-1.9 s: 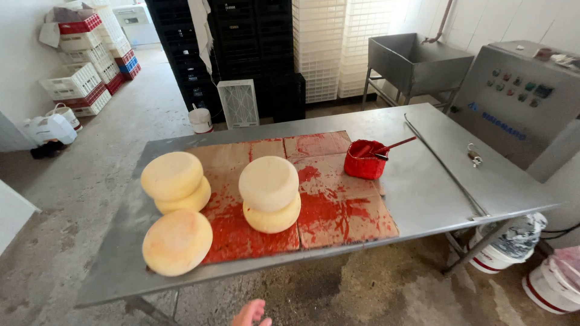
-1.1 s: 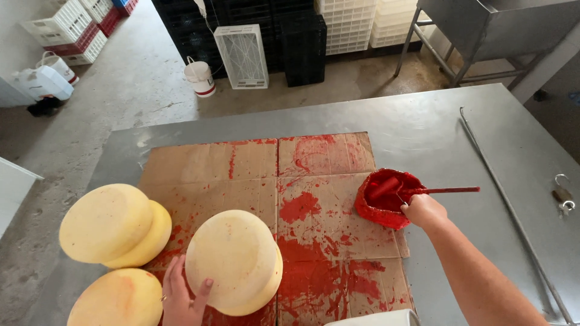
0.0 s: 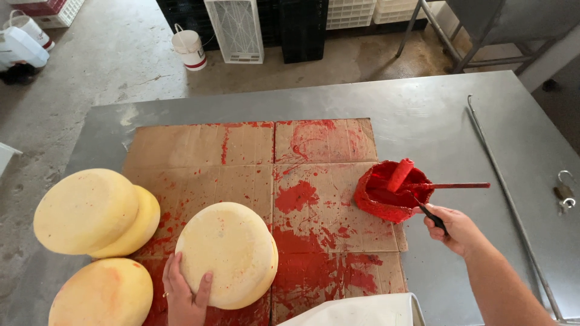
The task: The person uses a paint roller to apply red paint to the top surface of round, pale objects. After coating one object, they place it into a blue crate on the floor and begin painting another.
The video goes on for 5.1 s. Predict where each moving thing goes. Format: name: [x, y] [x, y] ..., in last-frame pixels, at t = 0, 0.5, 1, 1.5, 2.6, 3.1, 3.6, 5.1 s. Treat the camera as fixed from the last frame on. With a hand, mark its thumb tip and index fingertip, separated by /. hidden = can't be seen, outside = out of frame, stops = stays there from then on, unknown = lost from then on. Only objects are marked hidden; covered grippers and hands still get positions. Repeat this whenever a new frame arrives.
small red paint roller: [412, 190] [297, 212] [238, 246] [250, 252] [265, 239] [259, 240] [264, 232] [230, 225]
round pale cheese wheel: [225, 254] [227, 250] [227, 251] [227, 251] [215, 259] [217, 264] [219, 265] [229, 276]
left hand: [209, 277]/[178, 255] [201, 287]/[176, 256] [176, 320]/[165, 280] [168, 314]/[166, 275] [157, 239]/[188, 221] [172, 316]/[179, 283] [159, 315]/[176, 285] outside/[190, 290]
right hand: [428, 203]/[417, 211] [339, 236]/[327, 224] [275, 270]/[261, 250] [290, 282]/[279, 260] [294, 259]/[290, 246] [294, 257]/[288, 243] [295, 251]/[290, 236] [287, 255]/[256, 230]

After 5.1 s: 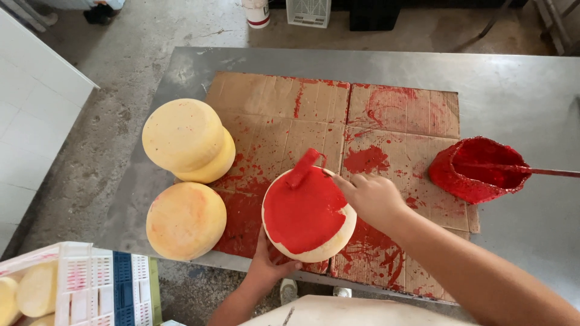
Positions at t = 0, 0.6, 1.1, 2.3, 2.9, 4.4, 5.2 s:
small red paint roller: [314, 168] [339, 172] [320, 166] [333, 178] [383, 203] [354, 194] [359, 210]
left hand: [300, 263]/[270, 220] [314, 266]/[275, 226] [326, 262]/[274, 228] [317, 291]/[283, 246] [259, 200]/[272, 194] [249, 167]/[275, 173] [244, 222]/[259, 206]
right hand: [365, 206]/[339, 177] [368, 192]/[362, 182] [364, 201]/[341, 175] [372, 215]/[359, 193] [386, 239]/[385, 235] [382, 227]/[371, 207] [378, 243]/[372, 221]

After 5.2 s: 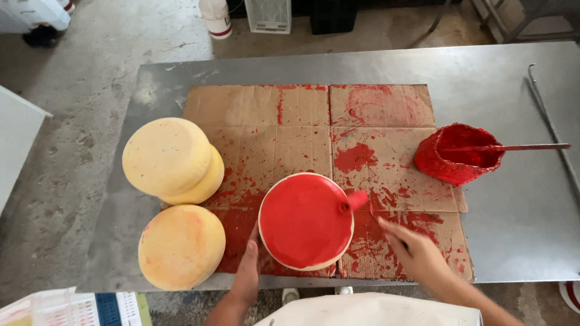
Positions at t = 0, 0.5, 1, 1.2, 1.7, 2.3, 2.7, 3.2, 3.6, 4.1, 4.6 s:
small red paint roller: [363, 206] [368, 209] [345, 183] [368, 232] [349, 188] [377, 216] [342, 193] [342, 210] [347, 235] [350, 238] [351, 227]
left hand: [252, 237]/[263, 218] [278, 280]/[280, 251] [295, 300]/[294, 268] [293, 302]/[290, 268] [309, 295]/[286, 266] [261, 257]/[273, 233] [240, 251]/[263, 228] [246, 254]/[268, 230] [249, 255]/[268, 229] [245, 254]/[264, 231] [233, 237]/[261, 216]
right hand: [387, 236]/[377, 216] [396, 239]/[384, 219] [376, 211]/[365, 195] [401, 266]/[389, 240] [378, 215]/[364, 204] [406, 245]/[396, 244] [361, 221]/[362, 227] [363, 238]/[373, 243] [376, 259]/[384, 264] [375, 255]/[381, 271] [376, 243]/[370, 252]

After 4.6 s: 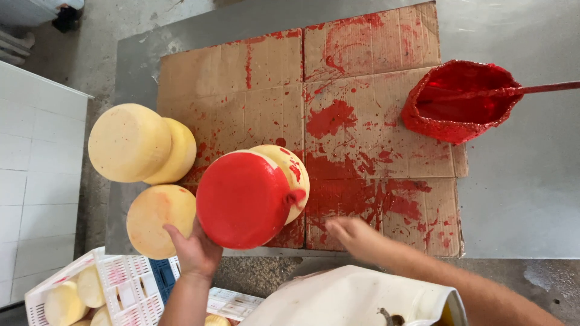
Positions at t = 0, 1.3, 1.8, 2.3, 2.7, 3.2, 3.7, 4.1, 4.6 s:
small red paint roller: [303, 203] [277, 156] [283, 156] [293, 167] [299, 181] [305, 201] [306, 212] [302, 184] [304, 190]
left hand: [163, 225]/[206, 198] [190, 250]/[219, 217] [222, 272]/[264, 241] [221, 270]/[272, 239] [226, 265]/[277, 236] [220, 265]/[267, 243] [172, 248]/[211, 224] [172, 234]/[215, 219] [178, 231]/[218, 217]
right hand: [326, 220]/[325, 228] [298, 176]/[298, 186] [307, 178]/[315, 192] [316, 193]/[320, 213] [318, 208]/[329, 221] [325, 230]/[331, 244] [325, 246]/[343, 254] [313, 214]/[313, 237] [313, 220]/[313, 244]

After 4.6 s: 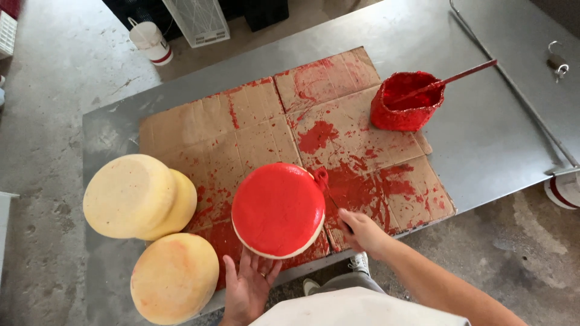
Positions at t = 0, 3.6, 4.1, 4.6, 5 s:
small red paint roller: [326, 188] [386, 102] [398, 86] [412, 71] [414, 78]
right hand: [342, 213]/[350, 234] [404, 96]/[396, 99] [435, 80]/[426, 85] [445, 81]/[447, 80] [443, 90]/[446, 90]

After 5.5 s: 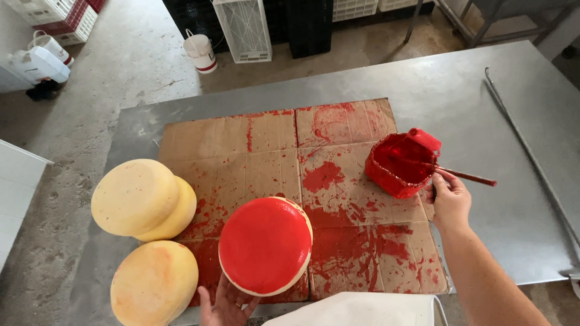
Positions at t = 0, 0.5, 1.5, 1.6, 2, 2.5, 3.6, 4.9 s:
small red paint roller: [428, 150] [392, 186] [313, 234] [307, 217] [320, 232] [327, 238] [326, 255] [308, 199]
round pale cheese wheel: [265, 245] [265, 246] [264, 246] [263, 247] [269, 243] [274, 242] [273, 241] [278, 240]
left hand: [200, 284]/[230, 265] [263, 304]/[224, 259] [251, 302]/[241, 276] [245, 302]/[239, 280] [259, 301]/[248, 281] [284, 294]/[269, 279] [268, 300]/[265, 283] [256, 323]/[259, 309]
right hand: [437, 175]/[433, 171] [405, 224]/[397, 217] [337, 262]/[329, 254] [328, 242]/[321, 237] [345, 258]/[336, 253] [355, 262]/[346, 258] [353, 284]/[347, 278] [331, 222]/[326, 216]

